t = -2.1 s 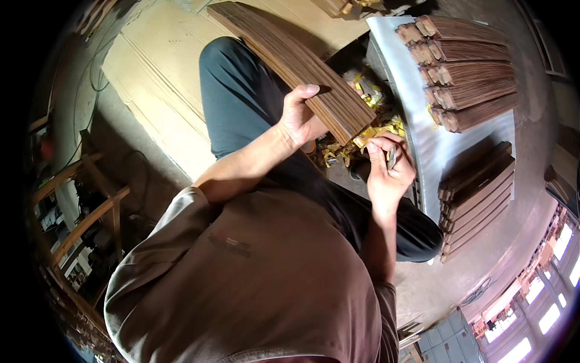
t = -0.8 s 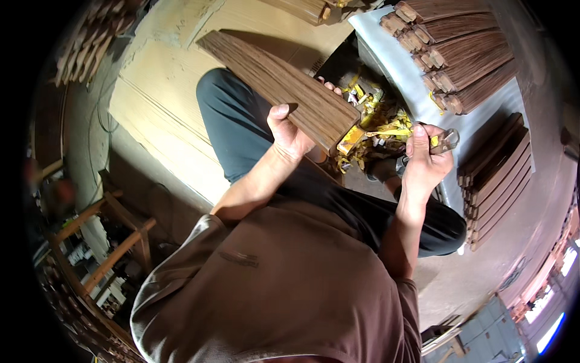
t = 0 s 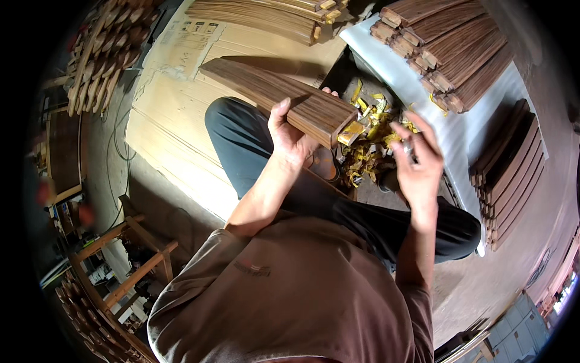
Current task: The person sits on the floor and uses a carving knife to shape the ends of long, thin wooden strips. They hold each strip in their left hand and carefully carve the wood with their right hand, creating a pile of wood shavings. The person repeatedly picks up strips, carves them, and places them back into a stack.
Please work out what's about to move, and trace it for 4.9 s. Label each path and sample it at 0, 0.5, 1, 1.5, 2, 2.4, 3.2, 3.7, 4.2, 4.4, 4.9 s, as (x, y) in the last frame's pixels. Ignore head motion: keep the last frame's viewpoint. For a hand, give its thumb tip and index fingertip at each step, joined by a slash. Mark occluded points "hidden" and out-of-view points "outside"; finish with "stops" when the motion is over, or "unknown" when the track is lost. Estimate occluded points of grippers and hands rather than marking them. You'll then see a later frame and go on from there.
curved brown wooden slat: (276, 95) (267, 91) (263, 94) (262, 105) (256, 87) (261, 93) (269, 80) (262, 81) (277, 75) (279, 75) (330, 94)
metal utility knife: (410, 150) (353, 156) (378, 137) (369, 129) (400, 131) (385, 130) (392, 137) (406, 130) (373, 120) (377, 124) (439, 143)
strip of yellow masking tape: (350, 133) (331, 131) (332, 133) (341, 128) (339, 96) (346, 109) (355, 131) hidden hidden hidden hidden
left hand: (285, 101)/(322, 88) (275, 83)/(312, 86) (274, 87)/(309, 87) (271, 110)/(309, 100) (256, 93)/(293, 69) (267, 104)/(303, 80) (286, 92)/(315, 67) (316, 91)/(325, 93) (311, 93)/(322, 102) (278, 83)/(293, 79) (286, 92)/(289, 57)
right hand: (400, 135)/(402, 124) (355, 135)/(355, 123) (349, 128)/(350, 119) (352, 126)/(353, 127) (388, 133)/(381, 127) (371, 120)/(373, 116) (369, 138)/(369, 142) (398, 131)/(401, 130) (349, 124)/(355, 115) (355, 120)/(362, 115) (413, 145)/(426, 126)

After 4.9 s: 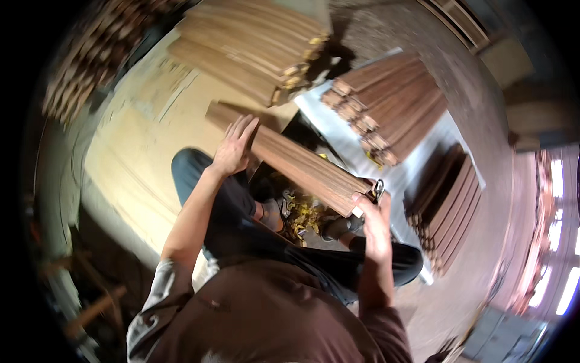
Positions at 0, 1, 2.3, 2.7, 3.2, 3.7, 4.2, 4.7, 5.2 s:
curved brown wooden slat: (285, 156) (376, 100) (388, 82) hidden hidden hidden hidden hidden hidden
curved brown wooden slat: (225, 71) (225, 71) (225, 71) (225, 71) (226, 70) (255, 126) (237, 142) (233, 144) (243, 144)
metal utility knife: (374, 193) (444, 204) (417, 194) (388, 196) (381, 194) (357, 188) (320, 196) (301, 210) (311, 194)
strip of yellow masking tape: hidden hidden hidden (271, 98) (266, 103) (297, 169) (300, 186) (296, 192) (303, 188)
left hand: (245, 150)/(252, 119) (372, 116)/(356, 97) (356, 108)/(364, 99) (264, 99)/(258, 105) (255, 101)/(253, 104) (276, 167)/(290, 148) (260, 160)/(290, 158) (267, 172)/(288, 158) (280, 171)/(292, 161)
right hand: (354, 197)/(363, 182) (436, 193)/(430, 192) (406, 183)/(399, 185) (384, 190)/(387, 194) (379, 190)/(381, 193) (338, 185)/(341, 176) (303, 190)/(304, 184) (309, 197)/(305, 193) (303, 190)/(310, 185)

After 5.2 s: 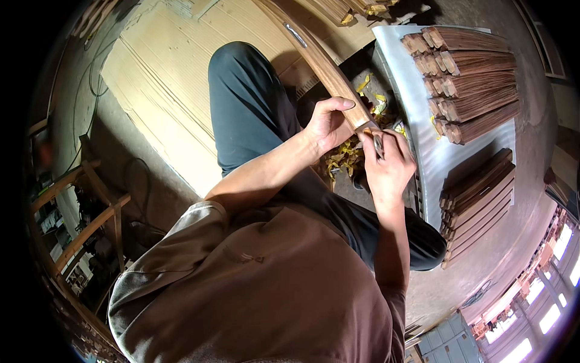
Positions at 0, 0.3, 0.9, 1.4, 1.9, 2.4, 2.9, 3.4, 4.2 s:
curved brown wooden slat: (315, 56) (318, 59) (335, 67) (341, 68) (334, 67) (326, 63) (315, 60) (327, 58) (332, 24)
metal utility knife: (378, 145) (368, 138) (366, 171) (417, 167) (397, 164) (395, 197) (360, 158) (399, 135) (426, 139)
strip of yellow masking tape: (367, 132) (365, 134) (360, 138) (363, 138) (360, 139) (358, 133) (356, 133) (369, 132) (396, 94)
left hand: (348, 104)/(363, 95) (345, 108)/(360, 97) (336, 102)/(365, 95) (339, 106)/(365, 96) (338, 106)/(363, 94) (324, 99)/(358, 85) (324, 102)/(358, 86) (327, 105)/(363, 84) (360, 56)/(399, 58)
right hand: (369, 137)/(380, 134) (372, 135)/(378, 135) (373, 150)/(373, 139) (440, 153)/(419, 147) (391, 149)/(397, 149) (386, 168)/(387, 165) (372, 141)/(374, 133) (385, 129)/(383, 131) (411, 119)/(410, 120)

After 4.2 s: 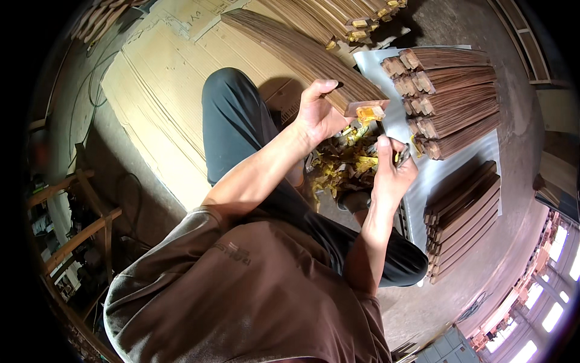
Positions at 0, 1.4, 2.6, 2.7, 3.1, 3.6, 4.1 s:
curved brown wooden slat: (301, 56) (300, 70) (295, 74) (295, 74) (311, 116) (319, 129) (321, 137)
metal utility knife: (399, 154) (373, 147) (364, 156) (365, 158) (424, 215) (351, 149) (343, 158)
strip of yellow masking tape: (369, 114) (359, 136) hidden hidden hidden hidden hidden
left hand: (333, 81)/(372, 81) (349, 107)/(351, 111) (347, 131)/(345, 136) (346, 129)/(344, 135) (294, 68)/(307, 82) (322, 101)/(320, 105) (324, 106)/(317, 108)
right hand: (383, 137)/(383, 138) (364, 136)/(365, 137) (346, 159)/(351, 153) (347, 161)/(352, 155) (431, 203)/(416, 201) (350, 144)/(352, 138) (334, 152)/(336, 145)

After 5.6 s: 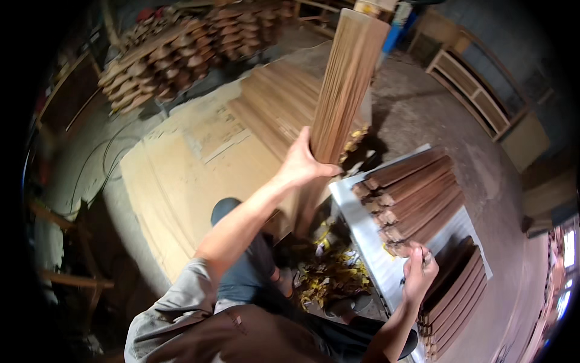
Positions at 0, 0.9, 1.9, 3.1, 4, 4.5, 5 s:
curved brown wooden slat: (333, 127) (289, 211) (283, 220) (291, 215) (286, 214) (288, 217) (289, 218)
metal utility knife: (423, 261) (354, 264) (355, 267) (351, 267) (348, 270) (344, 272) (349, 275)
strip of yellow masking tape: hidden (345, 251) (339, 262) (343, 252) (335, 252) (332, 252) (331, 255)
left hand: (337, 167)/(320, 131) (269, 201)/(286, 184) (309, 240)/(314, 238) (313, 231)/(322, 227) (305, 231)/(317, 222) (303, 234)/(314, 222) (304, 236)/(314, 224)
right hand: (418, 248)/(412, 244) (347, 247)/(350, 251) (353, 263)/(355, 263) (344, 263)/(346, 263) (344, 271)/(350, 268) (345, 273)/(350, 273) (348, 276)/(353, 273)

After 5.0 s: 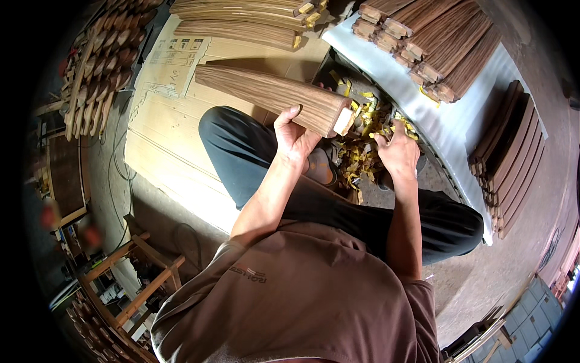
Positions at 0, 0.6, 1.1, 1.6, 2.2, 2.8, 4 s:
curved brown wooden slat: (272, 94) (271, 94) (273, 90) (270, 89) (264, 88) (342, 79) (446, 23)
metal utility knife: (388, 138) (379, 123) (389, 140) (424, 125) (362, 148) (478, 107) (516, 133)
strip of yellow masking tape: (350, 120) (356, 120) (362, 128) hidden hidden hidden hidden
left hand: (300, 109)/(313, 87) (302, 108)/(318, 90) (307, 101)/(324, 87) (314, 104)/(322, 95) (323, 104)/(333, 100) (288, 101)/(277, 57) (450, 34)/(443, 11)
right hand: (387, 140)/(393, 135) (355, 125)/(356, 125) (371, 133)/(376, 134) (413, 125)/(422, 124) (350, 118)/(354, 117) (436, 112)/(456, 77) (508, 115)/(505, 116)

